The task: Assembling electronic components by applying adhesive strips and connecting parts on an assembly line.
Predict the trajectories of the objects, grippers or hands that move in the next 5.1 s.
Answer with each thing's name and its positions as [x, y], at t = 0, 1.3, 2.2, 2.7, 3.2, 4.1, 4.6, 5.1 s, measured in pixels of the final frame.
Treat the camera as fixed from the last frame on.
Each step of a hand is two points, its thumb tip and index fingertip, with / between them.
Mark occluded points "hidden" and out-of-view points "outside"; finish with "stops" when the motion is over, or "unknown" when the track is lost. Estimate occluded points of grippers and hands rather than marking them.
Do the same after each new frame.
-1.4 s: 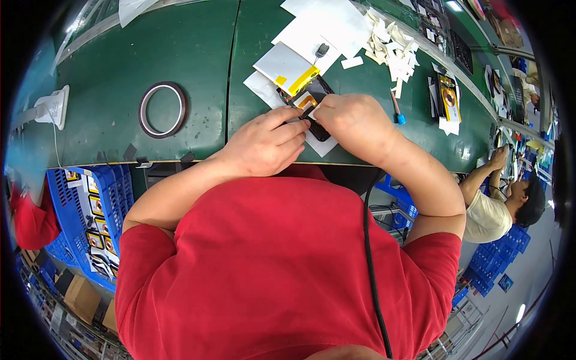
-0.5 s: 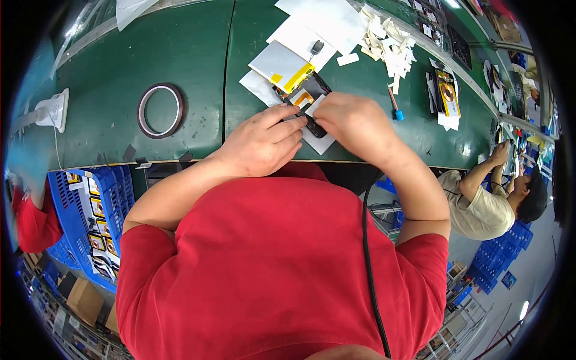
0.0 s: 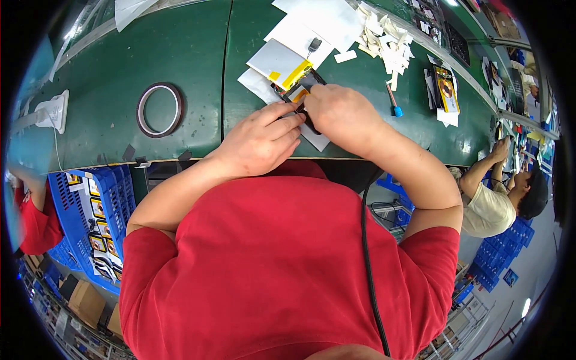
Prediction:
black device with yellow-edged battery and copper coil: [305, 99] [311, 102] [285, 97] [284, 97] [287, 97] [307, 102] [320, 93] [321, 97]
white protective sheet: [284, 109] [293, 107] [276, 94] [276, 94] [276, 94] [301, 103] [317, 102] [318, 102]
left hand: [292, 141]/[298, 131] [296, 144]/[305, 128] [286, 135]/[288, 125] [286, 134]/[285, 130] [292, 137]/[290, 127] [262, 123]/[252, 98] [285, 113]/[289, 81] [284, 114]/[292, 84]
right hand: [316, 114]/[318, 110] [404, 49]/[402, 45] [409, 43]/[408, 41] [403, 45]/[399, 39] [410, 46]/[404, 38] [268, 79]/[260, 43] [329, 111]/[338, 83] [340, 118]/[337, 76]

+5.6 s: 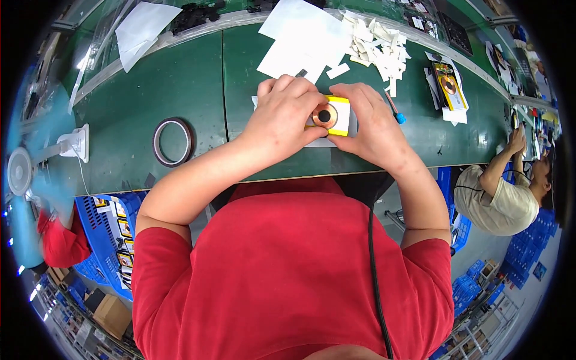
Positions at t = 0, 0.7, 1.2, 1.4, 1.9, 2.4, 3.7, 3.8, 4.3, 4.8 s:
black device with yellow-edged battery and copper coil: [326, 116] [333, 124] [331, 122] [320, 121] [308, 122] [308, 125] stops
left hand: [318, 131]/[322, 103] [315, 132]/[318, 116] [311, 128]/[317, 116] [292, 112]/[304, 88] [260, 119]/[258, 100] [265, 117]/[259, 110] [282, 153]/[278, 106] [282, 155]/[278, 106] [290, 151]/[299, 109] [289, 152]/[297, 111]
right hand: [336, 133]/[332, 92] [330, 136]/[330, 101] [328, 136]/[332, 100] [327, 138]/[333, 100] [327, 143]/[322, 108] [330, 147]/[323, 109] [326, 148]/[317, 109] [326, 148]/[316, 109] [322, 157]/[319, 109] [323, 157]/[324, 121]

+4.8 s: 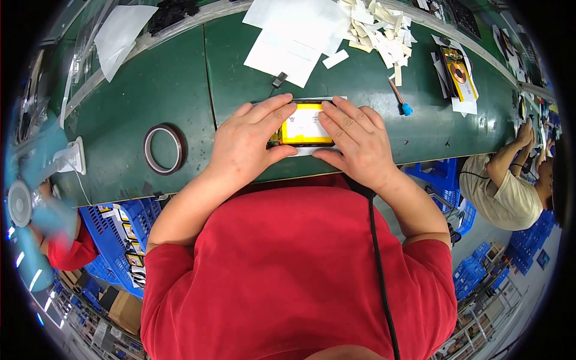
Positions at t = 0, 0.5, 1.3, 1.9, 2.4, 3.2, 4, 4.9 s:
small pointed tool with blue handle: [401, 100] [401, 100] [403, 97] [344, 127] [337, 132] [342, 112] [352, 121] [358, 109]
left hand: [286, 149]/[292, 106] [282, 154]/[292, 114] [290, 150]/[296, 113] [301, 154]/[308, 108] stops
right hand: [323, 153]/[322, 116] [324, 151]/[318, 124] [401, 96]/[407, 91] [334, 123]/[335, 116] [329, 126]/[326, 116] [331, 110]/[333, 103] [337, 114]/[336, 110] [339, 109]/[343, 104]

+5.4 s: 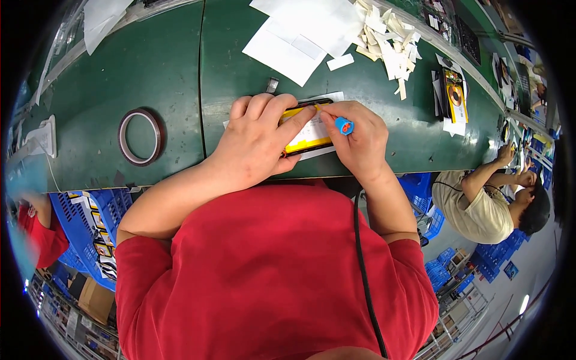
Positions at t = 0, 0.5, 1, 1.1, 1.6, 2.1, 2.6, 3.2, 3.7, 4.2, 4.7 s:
black device with yellow-edged battery and copper coil: [304, 129] [305, 129] [304, 129] [303, 129] [300, 127] [298, 127] [299, 124] [300, 125] [297, 123] stops
small pointed tool with blue handle: [338, 122] [346, 116] [342, 104] [339, 103] [383, 86] [383, 91] stops
left hand: [288, 156]/[309, 112] [289, 155]/[313, 111] [290, 154]/[314, 111] [290, 156]/[313, 111] [276, 162]/[275, 111] [274, 158]/[277, 113] [270, 153]/[269, 130] [265, 146]/[268, 143] [260, 152]/[266, 147] stops
right hand: [320, 115]/[326, 109] [326, 110]/[331, 105] [323, 103]/[330, 100] [320, 103]/[327, 100] [372, 92]/[385, 88] [305, 141]/[306, 113] [306, 142]/[307, 111] [304, 144]/[306, 113] [305, 143]/[305, 110] [297, 158]/[277, 153] [299, 156]/[289, 146]

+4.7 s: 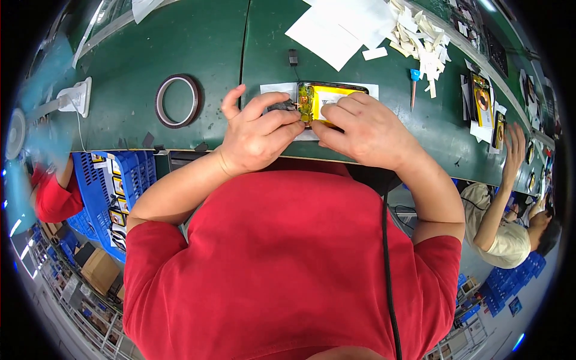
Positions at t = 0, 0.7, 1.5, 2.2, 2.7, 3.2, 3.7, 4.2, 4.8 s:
black device with yellow-edged battery and copper coil: [331, 104] [331, 106] [329, 106] [330, 106] [336, 107] [338, 115] [337, 110] [257, 69] [147, 53]
white protective sheet: [320, 112] [320, 112] [320, 112] [320, 112] [320, 112] [328, 117] [320, 116] [251, 75] [145, 54]
left hand: [293, 131]/[299, 127] [293, 130]/[299, 127] [305, 123]/[303, 89] [278, 117]/[277, 79] [316, 118]/[330, 87] [318, 149]/[329, 89] [288, 113]/[282, 107] [211, 68]/[208, 42] [126, 53]/[130, 45]
right hand: [330, 140]/[322, 127] [336, 142]/[320, 122] [335, 139]/[326, 117] [336, 134]/[326, 117] [357, 109]/[356, 79] [349, 133]/[352, 83] [341, 136]/[338, 83] [404, 91]/[448, 58] [461, 101]/[494, 89]

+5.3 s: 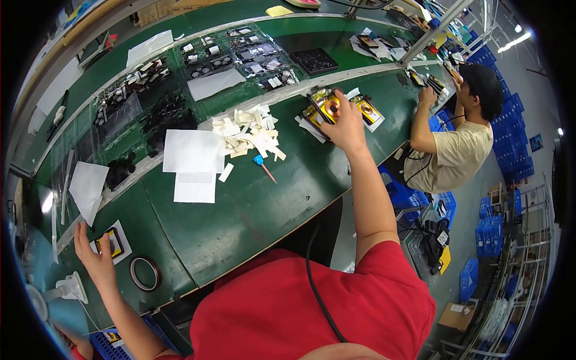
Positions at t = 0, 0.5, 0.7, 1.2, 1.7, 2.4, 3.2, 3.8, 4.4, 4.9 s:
black device with yellow-edged battery and copper coil: [327, 106] [221, 220] [224, 226] [221, 227] [224, 243] [219, 229] stops
left hand: [100, 237]/[82, 222] [208, 238]/[191, 211] [222, 241]/[204, 213] [228, 245]/[207, 210] [190, 241]/[168, 222] [189, 242]/[169, 222] [205, 231]/[201, 221] [206, 221]/[203, 220] stops
right hand: [326, 124]/[337, 92] [240, 232]/[212, 197] [250, 236]/[219, 199] [245, 239]/[215, 196] [245, 242]/[216, 214] [245, 235]/[214, 205] [217, 226]/[217, 223] [228, 219]/[227, 215] [226, 215]/[228, 210] [228, 218]/[228, 215]

